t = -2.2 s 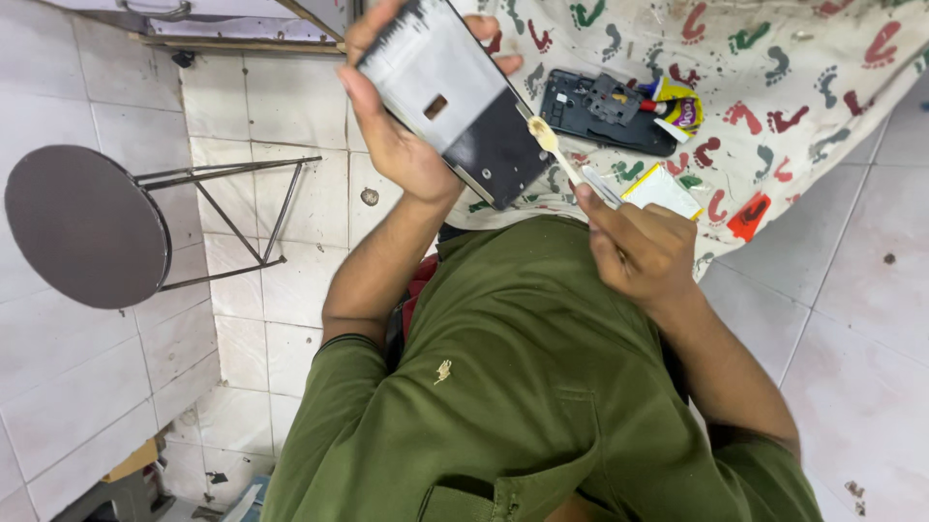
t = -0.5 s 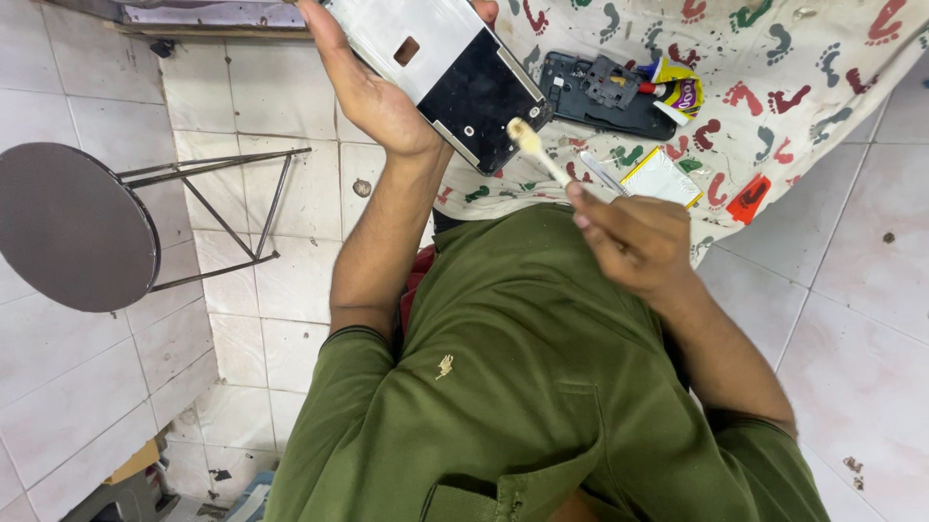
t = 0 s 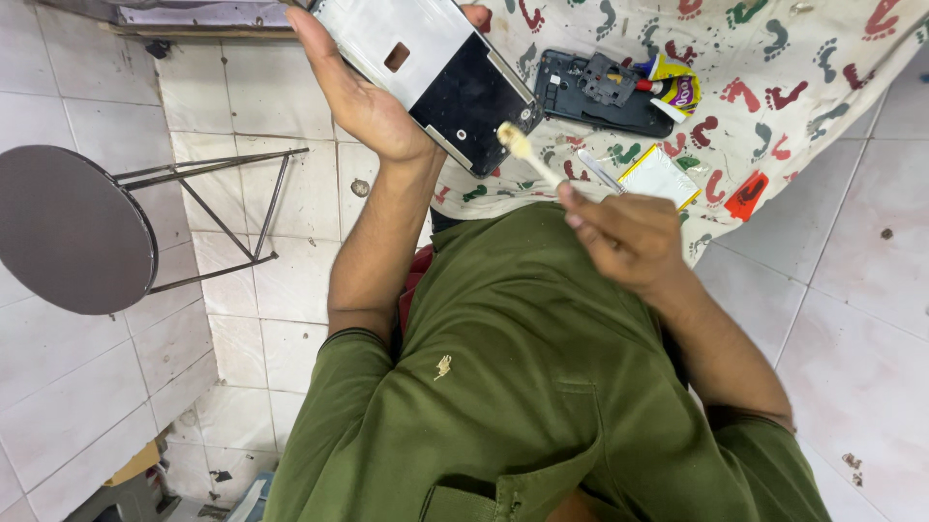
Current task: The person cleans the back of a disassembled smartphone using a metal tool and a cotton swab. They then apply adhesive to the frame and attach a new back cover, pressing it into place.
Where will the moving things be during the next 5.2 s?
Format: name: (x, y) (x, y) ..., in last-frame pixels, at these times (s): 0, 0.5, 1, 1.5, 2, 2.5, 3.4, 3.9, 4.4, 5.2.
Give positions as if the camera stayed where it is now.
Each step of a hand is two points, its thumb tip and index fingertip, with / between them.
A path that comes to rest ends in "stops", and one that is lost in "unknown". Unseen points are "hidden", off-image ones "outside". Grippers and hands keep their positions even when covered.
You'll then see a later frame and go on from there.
silver and black phone frame: (428, 65) (428, 74) (485, 110) (544, 203) (522, 190) (561, 210) (538, 157) (442, 53) (515, 56) (459, 6)
cream toothbrush: (552, 177) (575, 146) (580, 153) (620, 151) (638, 140) (621, 146) (588, 123) (568, 163) (706, 221) (549, 240)
left hand: (308, 44)/outside (300, 56)/outside (384, 87)/(450, 22) (480, 101)/(597, 106) (463, 80)/(601, 91) (486, 96)/(616, 108) (438, 107)/(533, 44) (299, 18)/outside outside outside
right hand: (575, 217)/(562, 194) (595, 193)/(584, 169) (601, 188)/(587, 159) (671, 187)/(646, 162) (684, 177)/(657, 146) (685, 187)/(660, 155) (604, 173)/(605, 135) (587, 205)/(581, 174) (703, 260)/(719, 221) (571, 269)/(571, 245)

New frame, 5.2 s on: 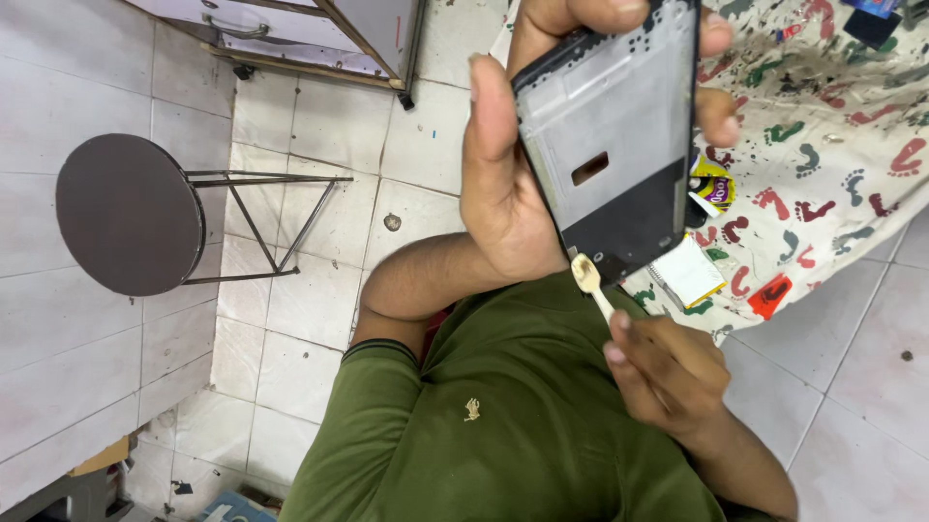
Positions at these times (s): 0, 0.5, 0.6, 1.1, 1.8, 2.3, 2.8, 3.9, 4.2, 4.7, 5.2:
silver and black phone frame: (613, 142) (641, 158) (610, 120) (528, 139) (580, 196) (614, 251) (599, 274) (601, 315) (604, 321) (608, 326) (611, 330)
cream toothbrush: (607, 309) (603, 265) (596, 274) (767, 110) hidden hidden hidden hidden hidden hidden hidden
thin metal tool: (671, 268) (671, 268) (671, 268) (671, 268) hidden hidden (669, 280) (722, 372) (717, 378) (713, 383) (712, 384)
left hand: (495, 79)/(639, 67) (534, 76)/(636, 78) (505, 49)/(602, 57) (459, 60)/(515, 55) (518, 125)/(574, 112) (639, 186)/(689, 208) (584, 198)/(637, 194) (546, 316)/(598, 259) (550, 334)/(604, 274) (558, 336)/(609, 281) (567, 335)/(617, 279)
right hand: (622, 339)/(628, 317) (616, 312)/(614, 280) (613, 308)/(608, 271) (768, 146)/(779, 109) (626, 271)/(620, 226) (670, 215)/(665, 186) (671, 299)/(683, 283) (659, 329)/(702, 331) (655, 331)/(673, 331) (652, 335)/(664, 332) (653, 335)/(666, 334)

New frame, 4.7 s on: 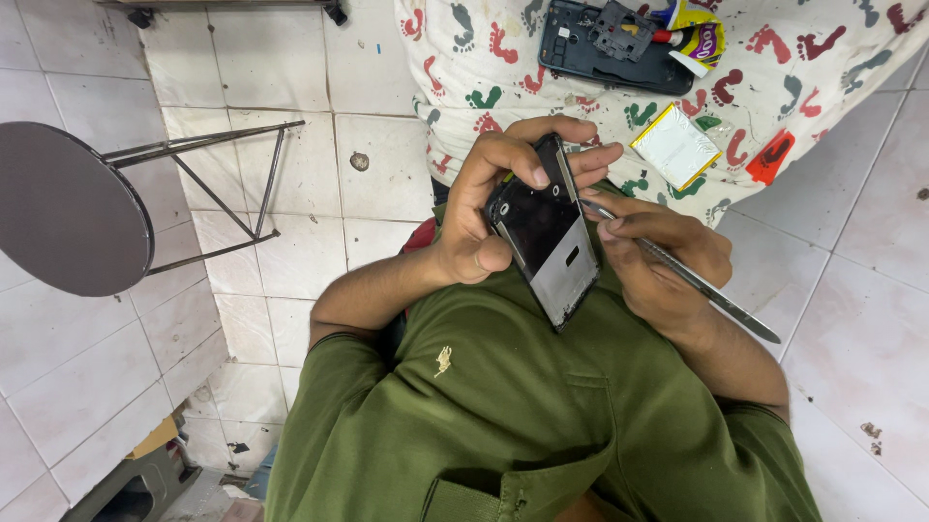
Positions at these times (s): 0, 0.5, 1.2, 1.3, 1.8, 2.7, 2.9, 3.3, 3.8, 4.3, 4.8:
silver and black phone frame: (546, 232) (552, 236) (562, 235) (562, 235) (563, 238) (566, 239) (566, 239) (566, 242) (566, 243) (565, 252) (572, 254)
thin metal tool: (681, 270) (680, 271) (692, 266) (692, 267) (682, 274) (677, 299) (706, 294) (718, 263) (707, 296) (679, 324) (696, 324)
left hand: (487, 258)/(541, 176) (498, 254)/(552, 171) (517, 239)/(577, 163) (519, 241)/(577, 164) (539, 213)/(577, 168) (541, 204)/(574, 183) (527, 183)/(555, 185) (525, 180)/(551, 188) (532, 202)/(567, 202) (545, 229)/(574, 218) (553, 238)/(578, 222)
right hand: (608, 228)/(621, 222) (610, 228)/(624, 224) (628, 222)/(642, 220) (627, 222)/(641, 220) (610, 219)/(634, 230) (630, 248)/(660, 255) (651, 250)/(688, 250) (649, 231)/(679, 225) (623, 237)/(645, 243) (604, 246)/(641, 252) (611, 244)/(650, 248)

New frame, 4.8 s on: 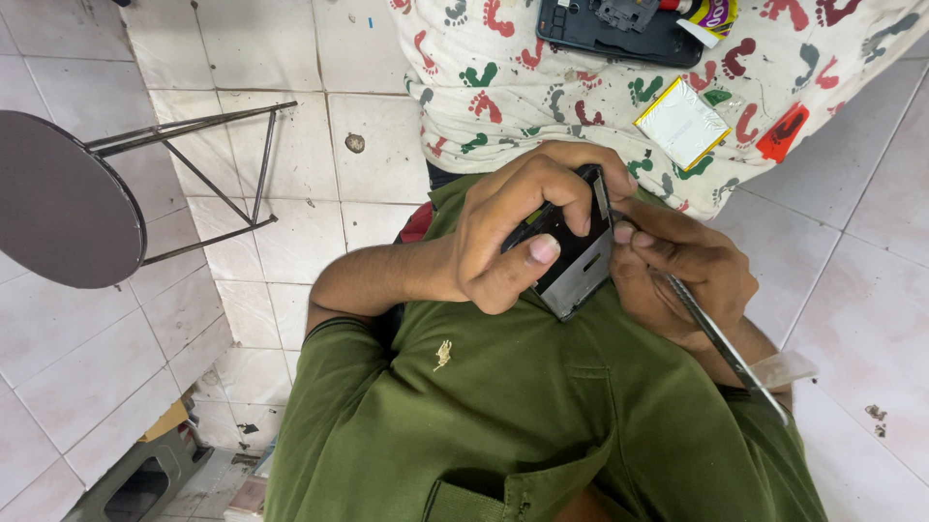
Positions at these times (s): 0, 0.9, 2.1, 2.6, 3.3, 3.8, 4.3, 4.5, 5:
silver and black phone frame: (570, 252) (561, 231) (571, 229) (570, 235) (566, 257) (567, 258) (534, 224) (541, 225) (565, 225)
thin metal tool: (703, 322) (604, 201) hidden hidden hidden hidden (636, 247) (639, 236) (615, 206)
left hand: (550, 237)/(578, 217) (541, 206)/(568, 177) (577, 251)/(602, 199) (575, 261)/(602, 208) (586, 292)/(614, 231) (587, 293)/(606, 228) (463, 129)/(530, 144) (480, 134)/(549, 149) (547, 226)/(595, 186)
right hand: (613, 236)/(655, 240) (626, 225)/(616, 198) (606, 216)/(613, 203) (604, 220)/(609, 204) (609, 232)/(609, 216) (607, 229)/(608, 226) (619, 251)/(603, 217) (618, 240)/(606, 210) (612, 204)/(615, 181)

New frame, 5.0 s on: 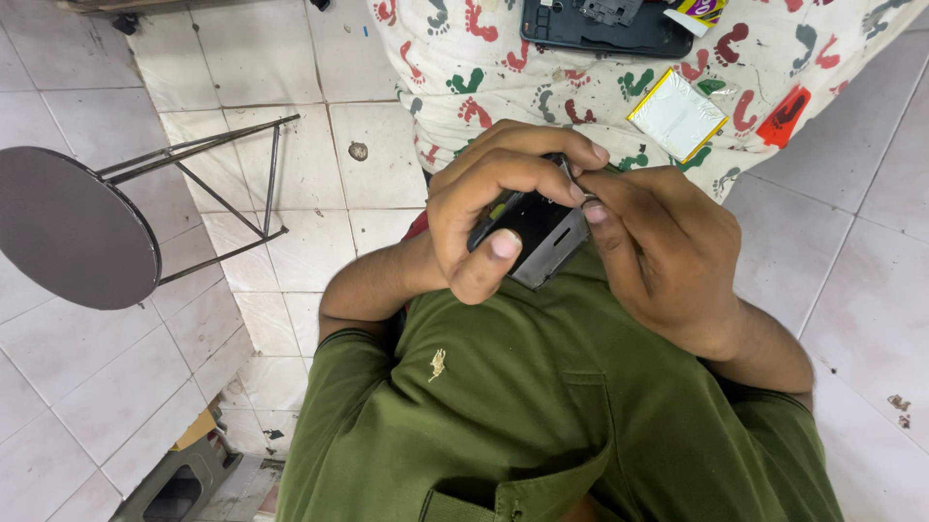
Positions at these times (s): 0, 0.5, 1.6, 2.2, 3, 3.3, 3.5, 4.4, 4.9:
silver and black phone frame: (534, 229) (545, 233) (552, 238) (561, 245) (556, 242) (551, 235) (544, 229) stops
left hand: (514, 232)/(563, 187) (563, 252)/(584, 193) (576, 261)/(584, 202) (593, 272)/(588, 210) (583, 269)/(586, 205) (546, 248)/(567, 190) (509, 227)/(550, 182) (485, 173)/(548, 177) (498, 157)/(558, 172)
right hand: (590, 202)/(590, 178) (588, 204)/(592, 197) (588, 220)/(582, 196) (582, 221)/(586, 209) (577, 212)/(581, 197) (588, 212)/(585, 183) (583, 217)/(578, 177) (602, 209)/(582, 192) (598, 206)/(596, 207)

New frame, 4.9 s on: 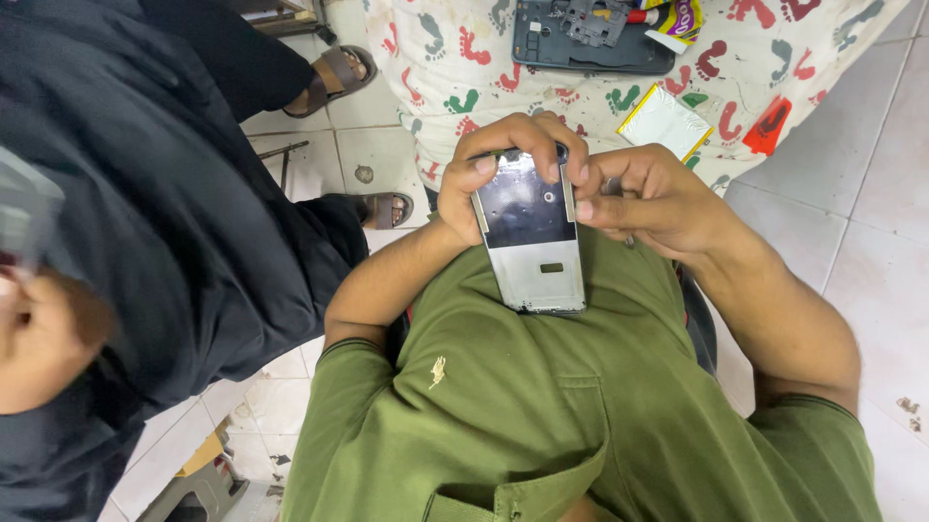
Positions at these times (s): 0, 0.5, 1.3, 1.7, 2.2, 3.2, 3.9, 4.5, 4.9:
silver and black phone frame: (528, 232) (525, 232) (467, 166) (416, 91) (433, 88) (487, 55) stops
replacement display panel with orange flex cable: hidden (223, 277) (223, 277) (223, 277) (374, 164) (599, 134) (587, 114) (586, 111) (588, 105)
left hand: (486, 165)/(544, 178) (481, 157)/(542, 176) (387, 84)/(465, 58) (361, 37)/(419, 2) (400, 29)/(447, 6) (564, 118)/(574, 49) (574, 112)/(574, 77) (572, 109)/(567, 78) (569, 108)/(564, 83)
right hand: (586, 211)/(584, 213) (581, 214)/(577, 209) (570, 105)/(574, 80) (351, 217)/(318, 157) (488, 105)/(483, 85) (633, 130)/(661, 81) (612, 148)/(629, 126) (631, 131)/(635, 115) (628, 135)/(631, 116)

